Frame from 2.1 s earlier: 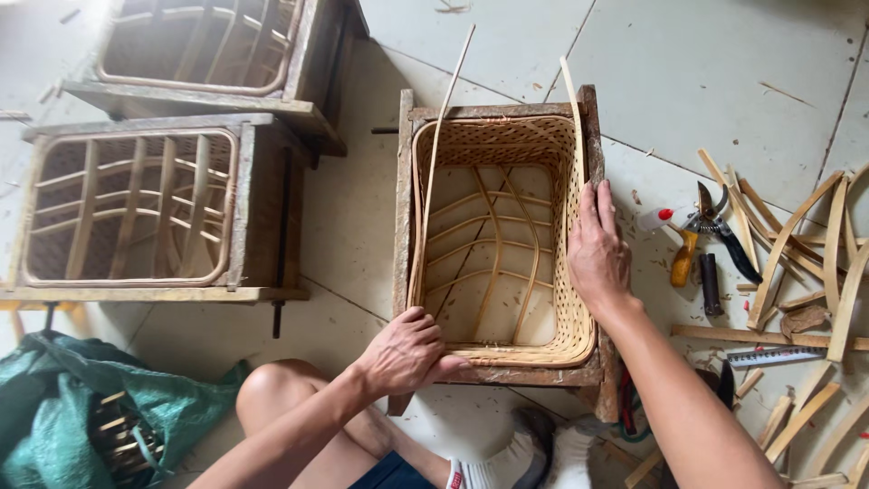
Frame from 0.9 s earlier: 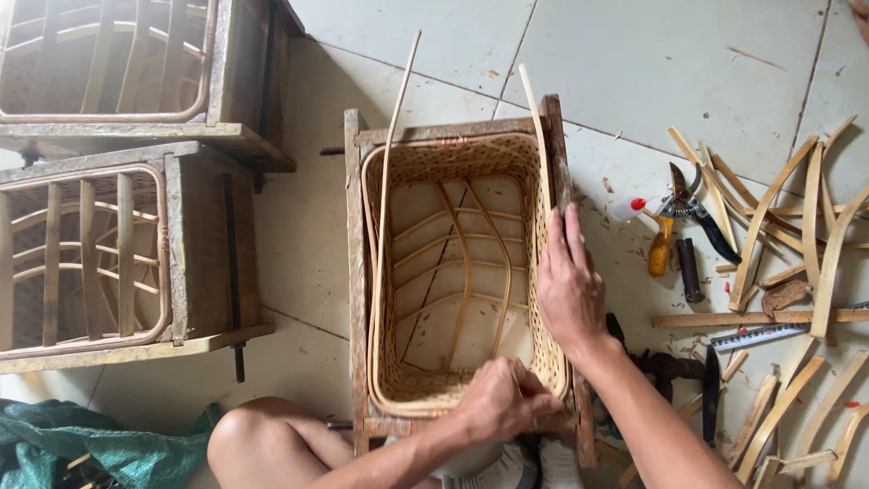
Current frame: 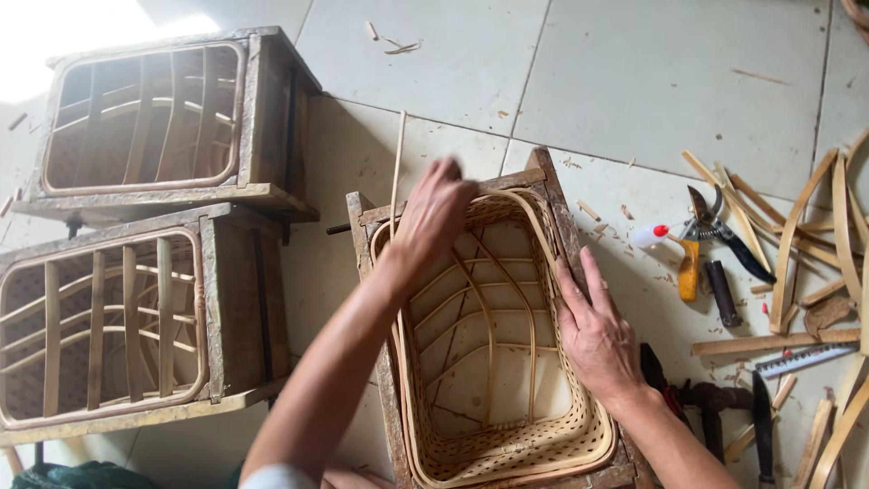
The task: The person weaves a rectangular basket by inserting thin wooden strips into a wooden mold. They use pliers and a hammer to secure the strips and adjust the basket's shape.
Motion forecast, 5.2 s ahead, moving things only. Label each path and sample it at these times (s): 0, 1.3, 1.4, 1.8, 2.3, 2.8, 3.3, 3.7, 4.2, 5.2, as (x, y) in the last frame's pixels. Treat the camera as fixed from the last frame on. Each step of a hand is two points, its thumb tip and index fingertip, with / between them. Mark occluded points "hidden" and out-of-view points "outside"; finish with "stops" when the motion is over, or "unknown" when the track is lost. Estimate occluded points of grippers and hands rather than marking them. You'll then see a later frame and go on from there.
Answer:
left hand: (466, 190)/(477, 193) (491, 214)/(474, 158) (491, 212)/(473, 158) (500, 216)/(470, 185) (480, 212)/(453, 163) (394, 270)/(375, 226) (399, 300)/(376, 247) (398, 353)/(366, 301) (405, 369)/(360, 330) (397, 256)/(375, 259)
right hand: (561, 310)/(563, 266) (528, 221)/(552, 203) (529, 221)/(558, 198) (532, 226)/(548, 205) (531, 219)/(578, 165) outside/(442, 448) (462, 208)/(423, 183) (445, 204)/(469, 195) (457, 229)/(472, 234) (401, 229)/(397, 215)

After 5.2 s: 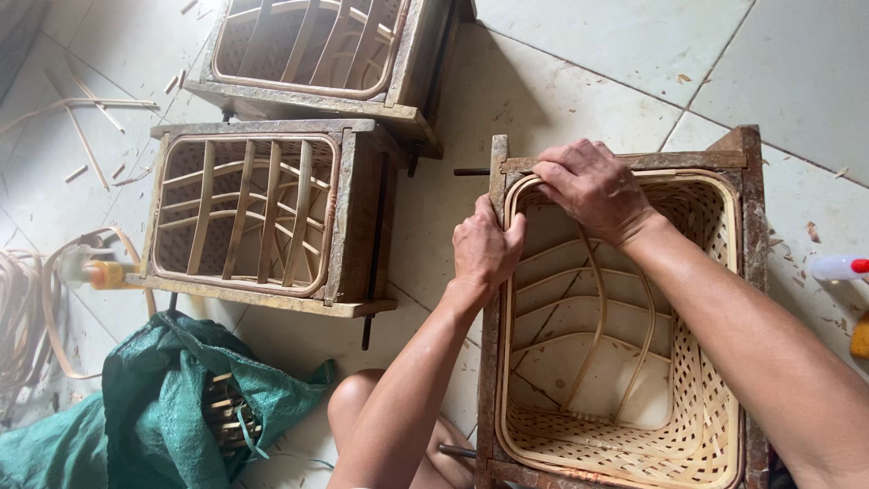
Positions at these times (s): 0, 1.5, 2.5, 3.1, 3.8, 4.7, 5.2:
long thin rattan rim strip: (618, 475) (614, 485) (606, 488) (589, 479) (615, 485) outside outside
pruning shears with yellow and black handles: (861, 333) (861, 333) (861, 333) outside hidden (640, 275) (639, 257)
left hand: (521, 214)/(495, 211) (518, 217)/(496, 208) (586, 199)/(607, 181) (582, 188)/(588, 179) (607, 192)/(618, 179) (608, 197)/(626, 176) (604, 203)/(627, 179)
right hand: (536, 185)/(538, 169) (634, 257)/(639, 244) (652, 181)/(650, 181) outside outside (622, 295)/(622, 290) (615, 280)/(622, 275)

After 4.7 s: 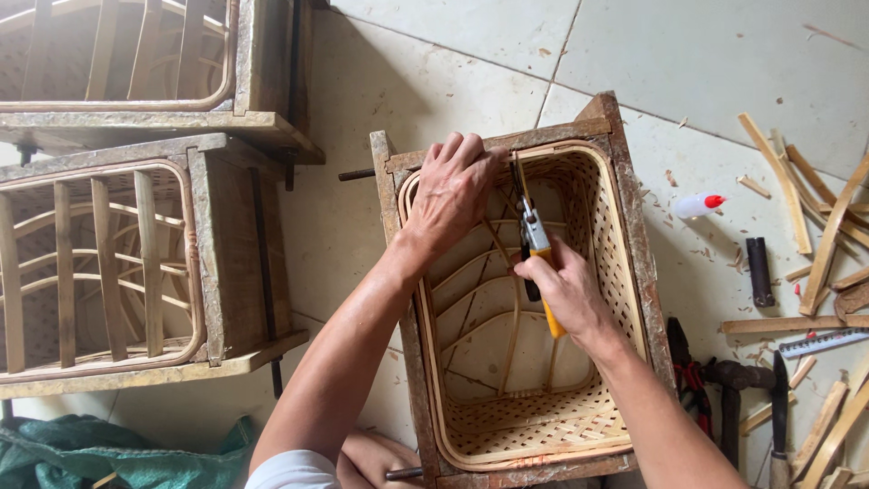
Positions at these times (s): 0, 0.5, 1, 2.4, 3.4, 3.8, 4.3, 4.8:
long thin rattan rim strip: (550, 458) (545, 457) (544, 453) (600, 253) (601, 235) (596, 205) (625, 379) (554, 444)
pruning shears with yellow and black handles: (536, 242) (533, 225) (583, 235) (742, 249) stops
left hand: (493, 173)/(504, 150) (490, 180)/(505, 152) (484, 183)/(498, 161) (494, 190)/(493, 165) (495, 208)/(501, 194) (505, 204)/(503, 189) (500, 198)/(497, 183) (509, 179)/(503, 174)
right hand: (524, 264)/(524, 259) (516, 251)/(521, 244) (555, 250)/(556, 245) (495, 174)/(499, 177) (509, 187)/(521, 180) (515, 177)/(533, 191) (519, 189)/(530, 200) (621, 302)/(637, 289)

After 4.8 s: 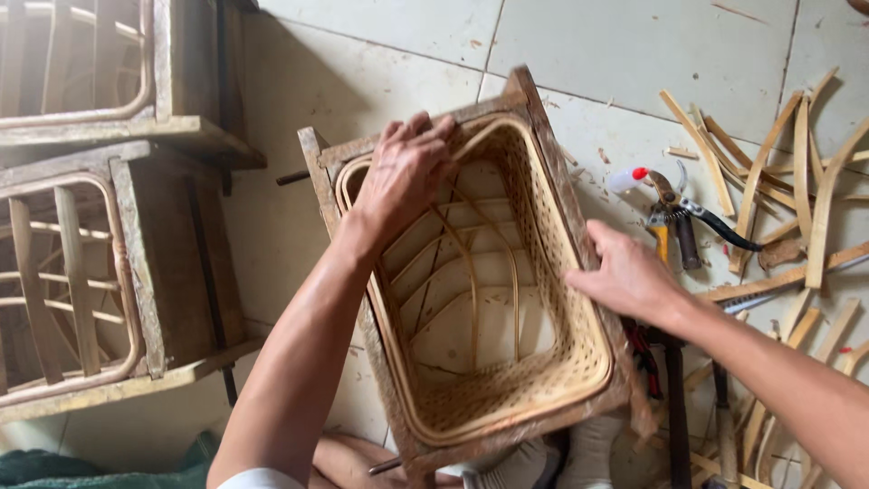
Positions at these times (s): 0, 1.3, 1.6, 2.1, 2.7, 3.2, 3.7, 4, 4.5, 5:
long thin rattan rim strip: (516, 414) (542, 409) (547, 401) (548, 412) (546, 423) (554, 424) (557, 423) (550, 418) stops
dark metal hammer: (675, 387) (753, 372) (583, 441) (601, 434) (697, 391) (664, 330) (623, 341) (533, 395) (573, 367) (597, 459)
left hand: (452, 163)/(446, 159) (433, 176)/(419, 172) (441, 171)/(427, 168) (441, 177)/(432, 169) (435, 179)/(422, 178) (446, 182)/(429, 184) (448, 174)/(437, 173) (443, 178)/(431, 176) (445, 173)/(431, 168) (436, 176)/(423, 175)
right hand: (569, 272)/(584, 259) (758, 402)/(755, 386) (618, 453)/(591, 413) (636, 449)/(616, 405) (722, 426)/(723, 383) (706, 357)/(692, 316) (666, 359)/(660, 325) (554, 414)/(542, 377) (598, 422)/(577, 378) (632, 475)/(601, 422)

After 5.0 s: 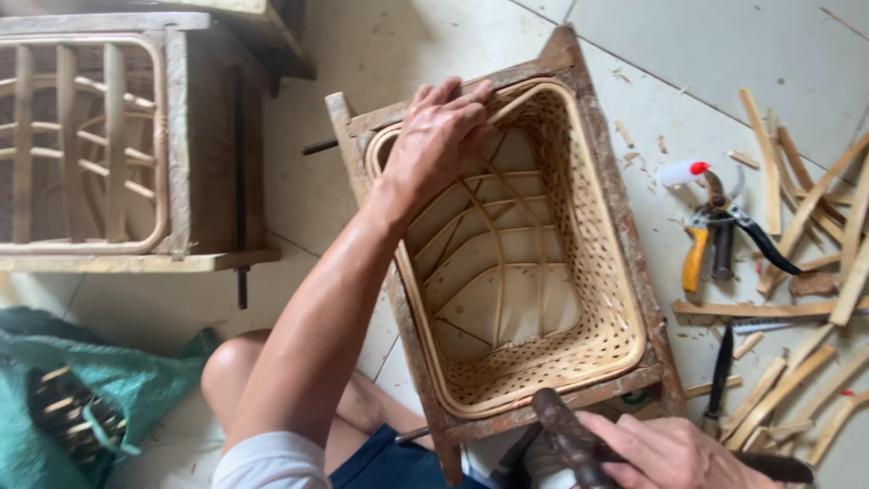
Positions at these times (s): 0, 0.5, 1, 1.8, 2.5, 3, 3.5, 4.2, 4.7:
wooden mold with woven basket: (502, 250) (502, 250) (502, 250) (502, 250) (510, 259) (509, 256) (511, 268) (506, 279) (500, 283)
long thin rattan rim strip: (546, 394) (543, 397) (549, 390) (555, 385) (616, 278) (607, 284) (600, 304) stops
dark metal hammer: (577, 441) (689, 408) (690, 406) (687, 393) stops
left hand: (486, 131)/(472, 126) (479, 130)/(477, 117) (477, 138)/(464, 133) (491, 132)/(479, 130) (476, 142)/(470, 137) (468, 156)/(457, 152) (458, 157)/(449, 150) (455, 146)/(451, 116) (448, 150)/(449, 120)
right hand: (608, 463)/(590, 409) (700, 430)/(712, 407) (676, 410)/(690, 394) (476, 420)/(476, 406) (464, 277)/(456, 266) (380, 282)/(400, 277) (383, 283)/(375, 275) (555, 198)/(523, 196) (573, 214)/(531, 204)

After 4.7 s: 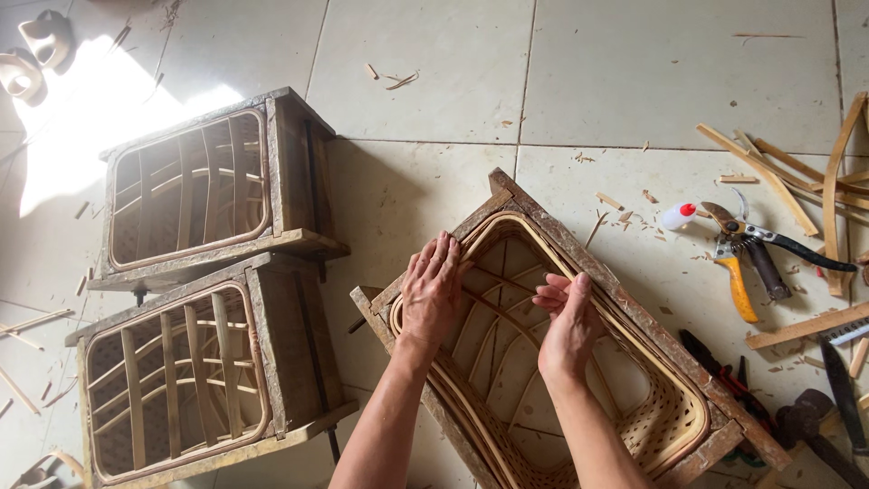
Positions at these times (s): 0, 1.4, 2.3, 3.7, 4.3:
wooden mold with woven basket: (546, 364) (513, 330) (513, 330) (513, 330) (534, 357)
long thin rattan rim strip: (652, 357) (608, 342) (608, 339) (616, 334) (642, 488)
long curved bamboo strip: (831, 183) (849, 189) (831, 315) (808, 297) (808, 297)
flat bamboo slat: hidden hidden hidden (832, 194) (759, 274)
right hand: (589, 278)/(551, 280) (856, 151)/outside (821, 227)/(838, 249) (799, 191)/(824, 175) (691, 175)/(666, 140)

